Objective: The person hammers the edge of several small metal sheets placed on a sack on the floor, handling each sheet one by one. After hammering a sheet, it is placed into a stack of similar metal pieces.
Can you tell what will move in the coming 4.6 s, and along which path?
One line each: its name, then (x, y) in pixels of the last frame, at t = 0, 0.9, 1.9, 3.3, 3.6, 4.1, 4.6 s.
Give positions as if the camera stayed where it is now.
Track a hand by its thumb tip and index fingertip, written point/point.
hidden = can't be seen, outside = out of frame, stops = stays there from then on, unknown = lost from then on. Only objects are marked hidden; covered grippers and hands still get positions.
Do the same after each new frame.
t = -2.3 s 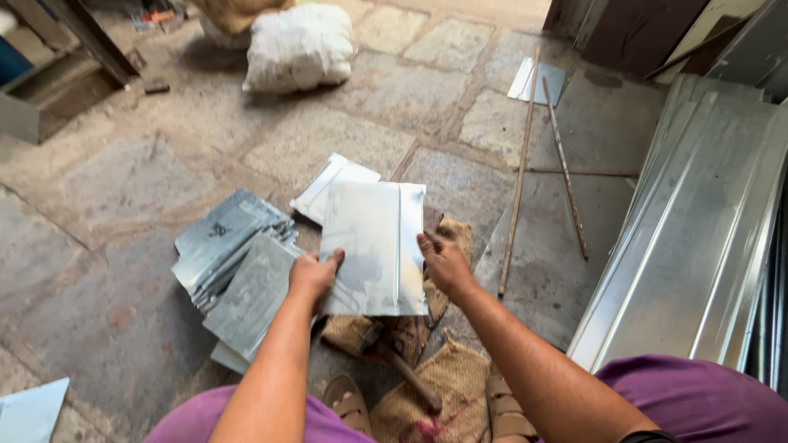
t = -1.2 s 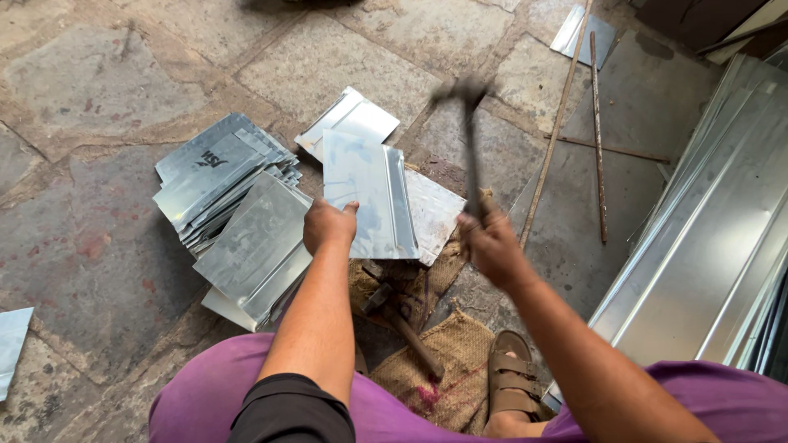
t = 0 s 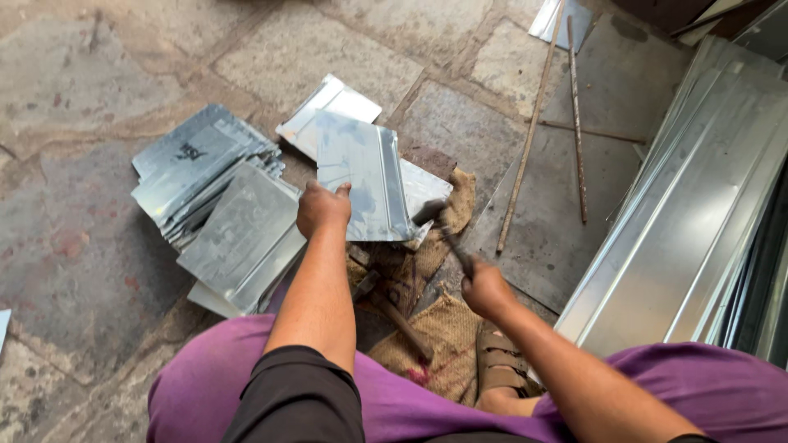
small ridged metal sheet: (362, 178) (364, 184) (366, 188) (369, 203) (372, 206) (368, 211) (367, 220)
ball-peen hammer: (451, 240) (557, 126) (450, 232) (457, 188) (661, 225) (534, 118) (456, 183)
left hand: (350, 185)/(321, 193) (352, 191)/(320, 198) (353, 194)/(320, 201) (353, 205)/(317, 196) (356, 208)/(319, 195) (351, 215)/(312, 201) (352, 223)/(312, 208)
right hand: (467, 260)/(468, 255) (530, 184)/(531, 192) (466, 255)/(466, 244) (472, 230)/(474, 224) (546, 196)/(546, 202) (511, 178)/(513, 179) (465, 222)/(466, 221)

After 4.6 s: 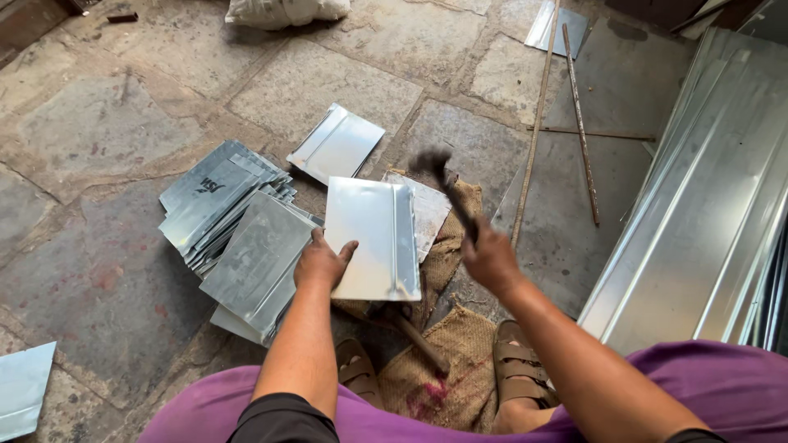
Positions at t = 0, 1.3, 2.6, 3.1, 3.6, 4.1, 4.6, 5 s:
ball-peen hammer: (453, 197) (446, 201) (435, 212) (468, 166) (476, 130) (449, 134) (440, 176) (433, 209)
left hand: (357, 242)/(319, 231) (355, 257)/(312, 229) (363, 272)/(333, 228) (361, 274)/(331, 229) (359, 274)/(329, 229) (360, 272)/(328, 227) (367, 272)/(333, 228) (366, 272)/(333, 228)
right hand: (464, 234)/(466, 233) (461, 236)/(463, 235) (447, 224)/(446, 210) (460, 192)/(458, 176) (468, 173)/(475, 147) (452, 172)/(453, 156) (449, 200)/(446, 197) (442, 216)/(440, 206)

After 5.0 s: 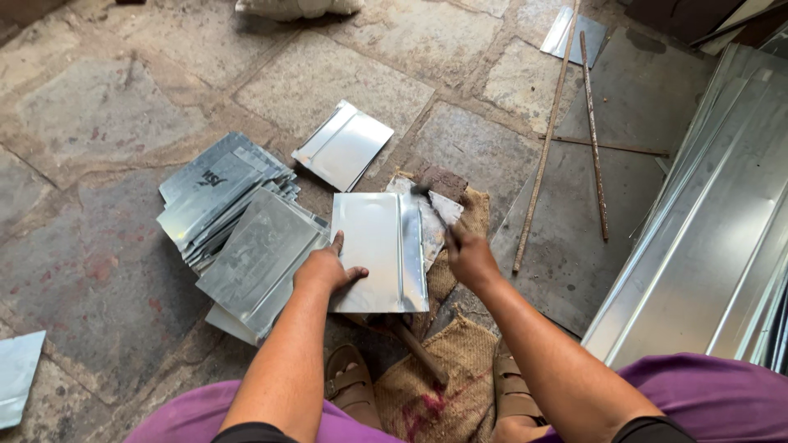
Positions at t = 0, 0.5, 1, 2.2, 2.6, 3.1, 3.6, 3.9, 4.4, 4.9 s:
ball-peen hammer: (440, 217) (460, 192) (481, 152) (490, 159) (458, 165) (450, 215) (442, 229) (474, 150) (456, 192) (448, 228)
right hand: (448, 225)/(446, 214) (453, 214)/(450, 201) (471, 193)/(480, 167) (474, 197)/(479, 174) (467, 197)/(465, 186) (456, 236)/(456, 224) (457, 239)/(455, 226) (476, 191)/(477, 174) (464, 219)/(460, 206) (455, 243)/(453, 235)

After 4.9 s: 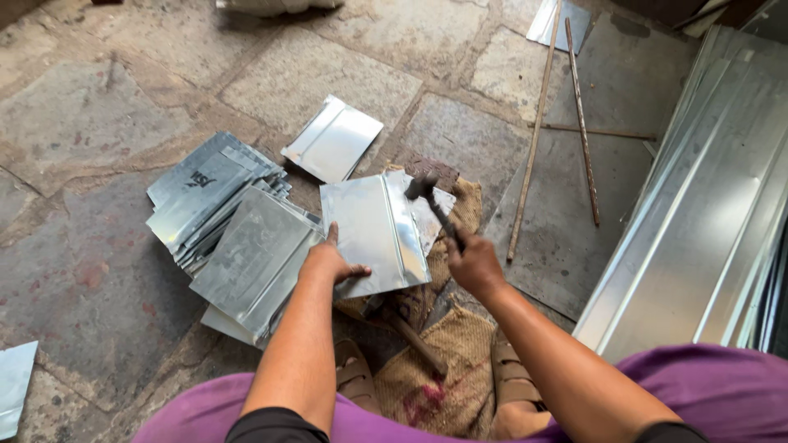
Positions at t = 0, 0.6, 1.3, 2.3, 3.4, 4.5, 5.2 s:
small ridged metal sheet: (373, 236) (371, 232) (373, 225) (369, 222) stops
ball-peen hammer: (441, 215) (441, 216) (443, 193) (452, 193) (485, 148) (473, 142) (481, 149)
left hand: (369, 273)/(327, 217) (370, 270)/(326, 216) (371, 265)/(325, 216) (370, 260)/(324, 216) stops
right hand: (448, 230)/(446, 222) (448, 235)/(446, 223) (456, 220)/(455, 209) (455, 219)/(453, 201) (475, 192)/(478, 166) (470, 193)/(474, 169) (469, 202)/(481, 173)

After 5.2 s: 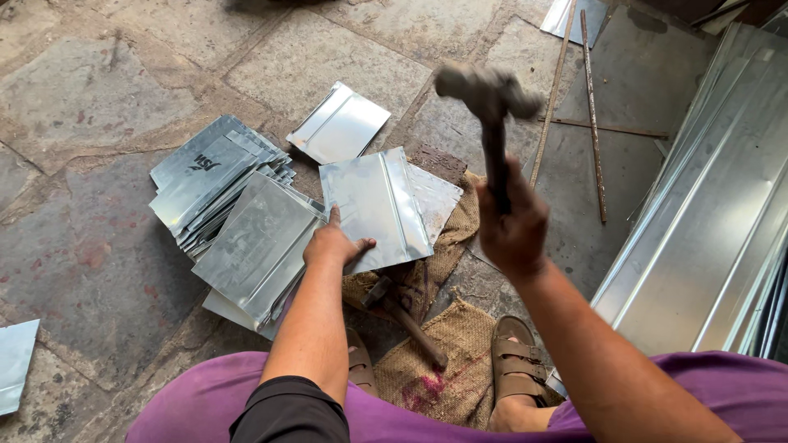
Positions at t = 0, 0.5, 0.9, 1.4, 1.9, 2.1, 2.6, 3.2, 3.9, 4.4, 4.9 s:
small ridged metal sheet: (374, 210) (375, 211) (372, 208) (371, 201) (370, 203) (373, 207) (369, 204) (369, 199) stops
ball-peen hammer: (494, 141) (473, 138) (451, 216) (445, 227) (479, 186) (443, 218) (444, 229) (445, 227) (450, 221) (445, 234) (465, 220)
right hand: (480, 194)/(494, 166) (480, 190)/(481, 166) (461, 239)/(458, 229) (458, 236)/(454, 228) (471, 213)/(473, 192) (456, 238)/(454, 227) (457, 247)/(455, 228) (462, 243)/(460, 230) (465, 243)/(462, 233) (460, 246)/(456, 234) (463, 236)/(460, 224)

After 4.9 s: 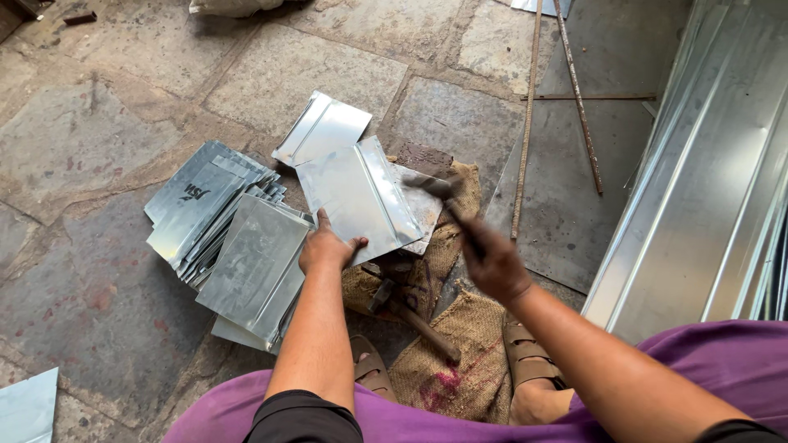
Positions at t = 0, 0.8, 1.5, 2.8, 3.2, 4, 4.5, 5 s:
small ridged metal sheet: (358, 202) (360, 198) (359, 199) (381, 210) (378, 209) (371, 204) stops
ball-peen hammer: (457, 215) (440, 212) (460, 212) (570, 121) (520, 131) (450, 240) (441, 252) (440, 244)
left hand: (369, 241)/(316, 209) (368, 237)/(316, 205) (370, 235)/(317, 205) (325, 229)/(322, 216) (367, 232)/(352, 243) (371, 235)/(325, 223) (369, 236)/(323, 222) (370, 234)/(317, 220)
right hand: (457, 232)/(453, 221) (457, 239)/(452, 231) (468, 244)/(463, 229) (552, 149)/(548, 165) (509, 164)/(514, 153) (456, 246)/(453, 246) (449, 260)/(446, 242) (449, 254)/(446, 238)

